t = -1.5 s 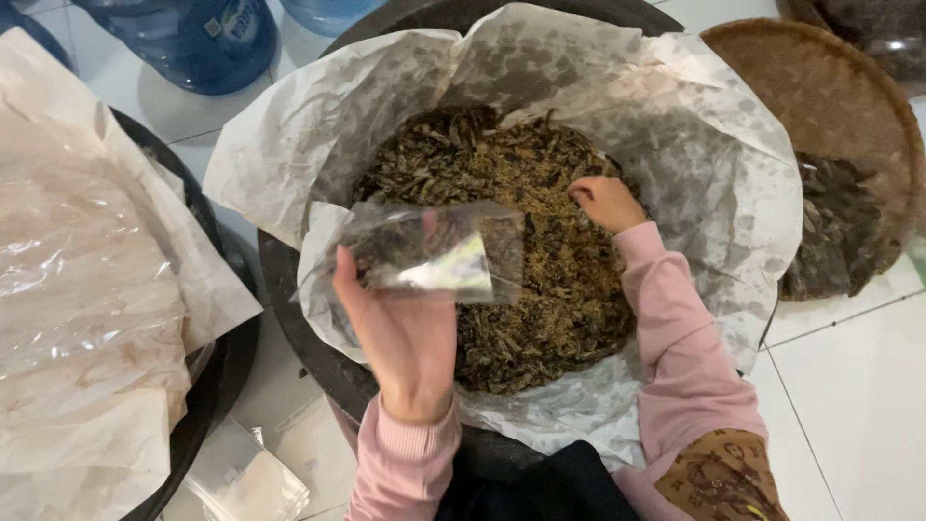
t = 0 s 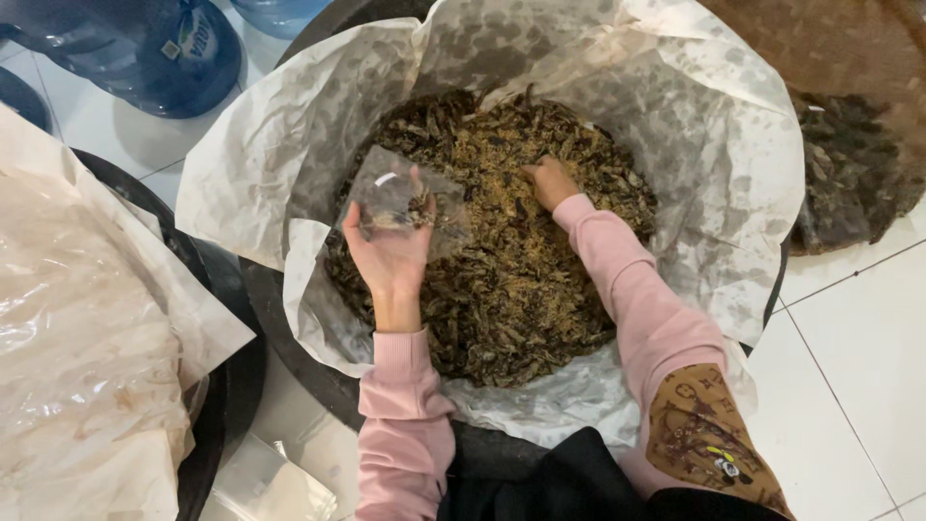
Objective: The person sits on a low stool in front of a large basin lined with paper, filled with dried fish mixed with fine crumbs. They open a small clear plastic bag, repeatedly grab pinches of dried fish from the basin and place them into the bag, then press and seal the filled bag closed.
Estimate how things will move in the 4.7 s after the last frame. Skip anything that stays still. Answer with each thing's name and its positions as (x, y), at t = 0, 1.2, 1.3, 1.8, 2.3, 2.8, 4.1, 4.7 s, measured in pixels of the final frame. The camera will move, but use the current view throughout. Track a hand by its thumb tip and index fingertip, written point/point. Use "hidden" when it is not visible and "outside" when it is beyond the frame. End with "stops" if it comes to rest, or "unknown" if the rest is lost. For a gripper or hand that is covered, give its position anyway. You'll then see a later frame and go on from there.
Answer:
clear plastic bag of dried fish: (405, 203) (408, 193) (408, 193) (410, 186) (414, 186) (423, 192) (386, 193) (338, 201)
pinch of dried fish: hidden (519, 197) (509, 207) (437, 193) hidden hidden hidden hidden
left hand: (354, 200)/(374, 169) (364, 187)/(391, 164) (371, 189)/(394, 167) (394, 185)/(418, 164) (397, 184)/(424, 168) (410, 187)/(434, 172) (327, 201)/(348, 179) (288, 217)/(309, 181)
right hand: (529, 177)/(516, 168) (523, 198)/(522, 188) (526, 214)/(523, 198) (466, 196)/(449, 175) (470, 190)/(454, 163) (473, 199)/(456, 169) (463, 233)/(465, 227) (393, 182)/(384, 156)

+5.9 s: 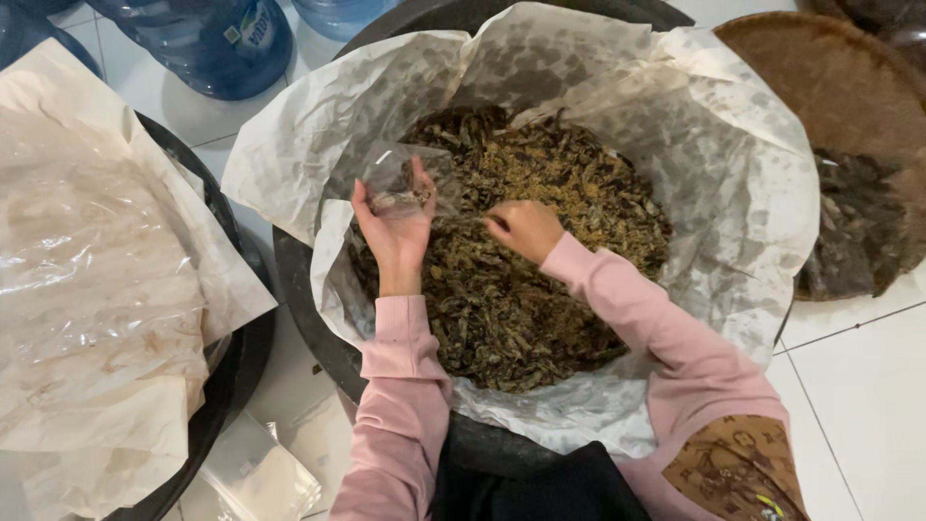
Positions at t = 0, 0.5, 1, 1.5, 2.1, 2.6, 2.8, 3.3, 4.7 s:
clear plastic bag of dried fish: (405, 181) (456, 183) (493, 177) (496, 180) (514, 184) (518, 189) (520, 192) (504, 181) (455, 171)
pinch of dried fish: (476, 219) (525, 208) (538, 196) hidden hidden hidden hidden hidden hidden
left hand: (355, 182)/(382, 161) (409, 180)/(445, 167) (468, 181)/(487, 176) (474, 183)/(494, 182) (494, 197)/(505, 182) (502, 201)/(508, 182) (506, 201)/(514, 184) (491, 195)/(500, 181) (411, 177)/(442, 164)
right hand: (485, 222)/(489, 219) (543, 219)/(550, 206) (547, 189)/(567, 182) (559, 200)/(560, 172) (570, 189)/(583, 166) (564, 203)/(552, 169) (560, 203)/(562, 170) (534, 219)/(532, 193) (547, 283)/(527, 268)

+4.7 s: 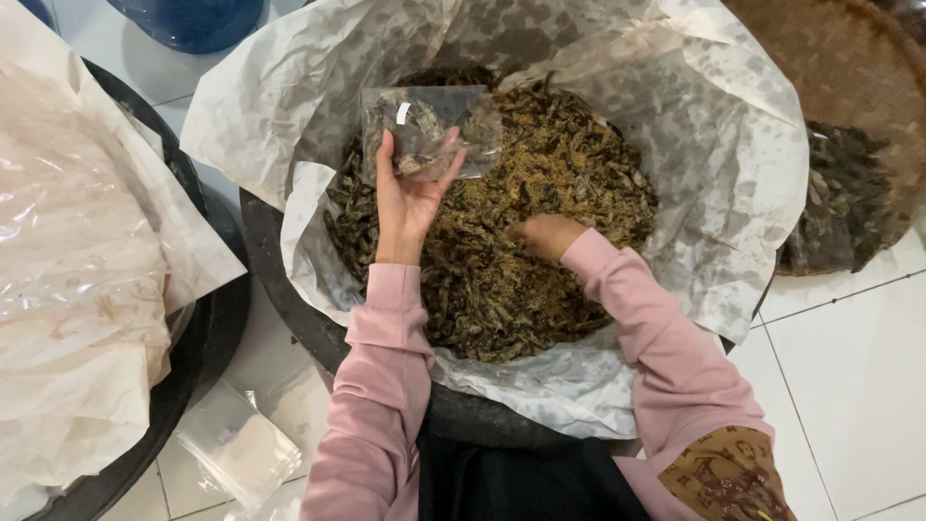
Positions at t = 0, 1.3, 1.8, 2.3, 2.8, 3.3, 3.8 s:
clear plastic bag of dried fish: (431, 130) (436, 131) (426, 127) (458, 134) (457, 138) (461, 132) (480, 140)
pinch of dried fish: hidden hidden (563, 104) (518, 143) (500, 154) hidden hidden
left hand: (383, 135)/(418, 123) (389, 133)/(428, 123) (388, 131)/(419, 120) (430, 136)/(452, 128) (422, 134)/(450, 131) (432, 142)/(456, 131) (462, 147)/(486, 143)
right hand: (527, 252)/(508, 237) (491, 216)/(487, 209) (596, 122)/(584, 112) (539, 152)/(532, 137) (537, 170)/(521, 155) (535, 158)/(519, 152) (532, 165)/(536, 140)

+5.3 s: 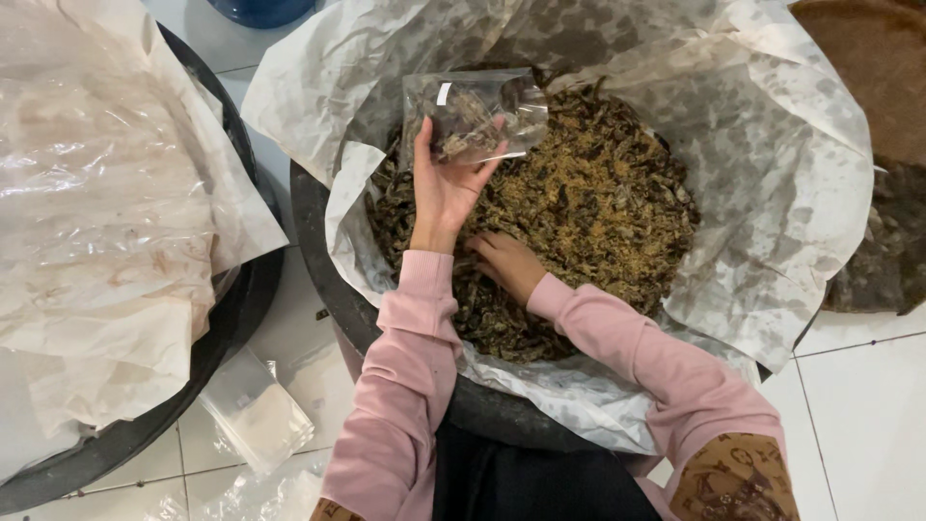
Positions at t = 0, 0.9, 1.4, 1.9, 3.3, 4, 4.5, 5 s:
clear plastic bag of dried fish: (472, 114) (499, 122) (502, 140) (474, 136) (507, 142) (468, 137) (472, 138) (479, 136)
left hand: (422, 119)/(464, 109) (474, 128)/(494, 127) (490, 133)/(519, 126) (437, 126)/(464, 113) (496, 139)/(519, 135) (432, 129)/(460, 121) (438, 130)/(466, 122) (443, 125)/(467, 114)
right hand: (479, 267)/(467, 243) (557, 171)/(558, 148) (524, 205)/(517, 187) (531, 194)/(532, 188) (541, 182)/(549, 170) (535, 275)/(511, 272) (515, 282)/(502, 279) (552, 229)/(553, 221)

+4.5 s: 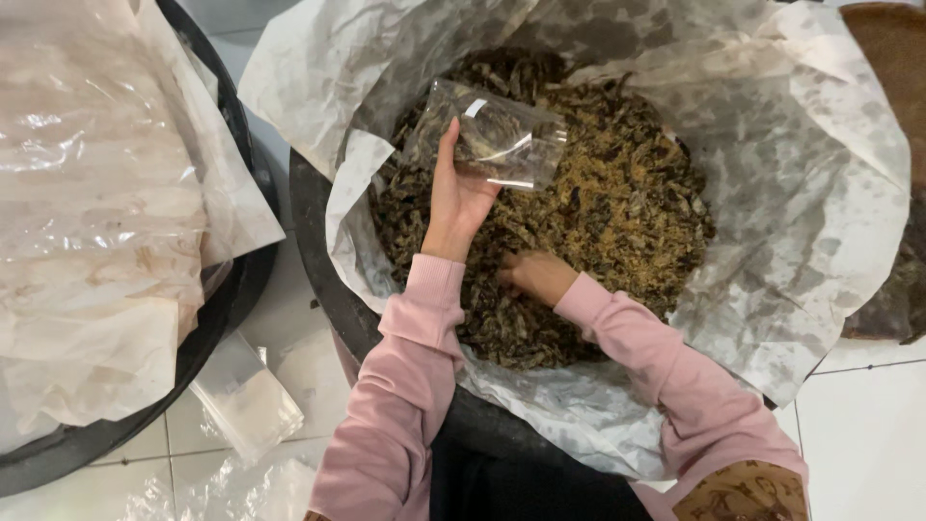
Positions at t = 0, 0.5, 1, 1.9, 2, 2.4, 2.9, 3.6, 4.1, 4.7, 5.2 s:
clear plastic bag of dried fish: (486, 135) (494, 134) (534, 136) (556, 144) (548, 139) (537, 144) (535, 140) (547, 146) (574, 166) (663, 98) outside
pinch of dried fish: hidden (537, 240) (593, 158) hidden hidden hidden hidden hidden hidden hidden hidden
left hand: (451, 124)/(481, 117) (456, 119)/(483, 108) (503, 125)/(538, 118) (529, 135)/(559, 136) (521, 136)/(546, 132) (514, 134)/(539, 124) (527, 138)/(545, 133) (546, 149)/(557, 143) (492, 190)/(500, 170) (544, 347)/(548, 308) (531, 322)/(531, 285)
right hand: (516, 284)/(504, 280) (562, 239)/(564, 230) (615, 162)/(616, 153) (583, 206)/(566, 189) (581, 204)/(561, 185) (598, 178)/(638, 137) (591, 173)/(633, 153) (596, 172)/(586, 157) (611, 169)/(603, 160) (726, 105)/(712, 96) outside

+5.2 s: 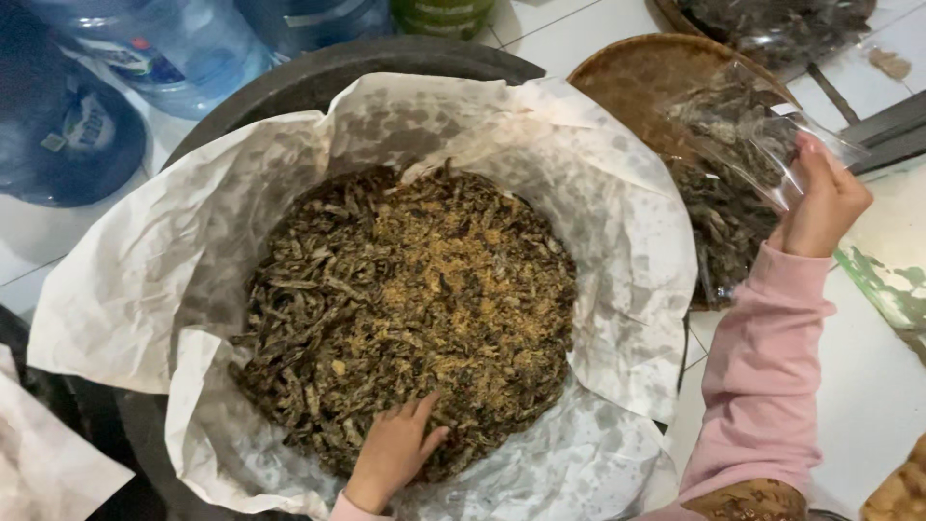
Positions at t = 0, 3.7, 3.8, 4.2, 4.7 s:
empty clear plastic bag: hidden hidden hidden (345, 502) (435, 295)
right hand: (807, 152)/(806, 140) (382, 500)/(346, 464) (379, 483)/(345, 447) (505, 395)/(466, 361) (484, 279)/(478, 264)

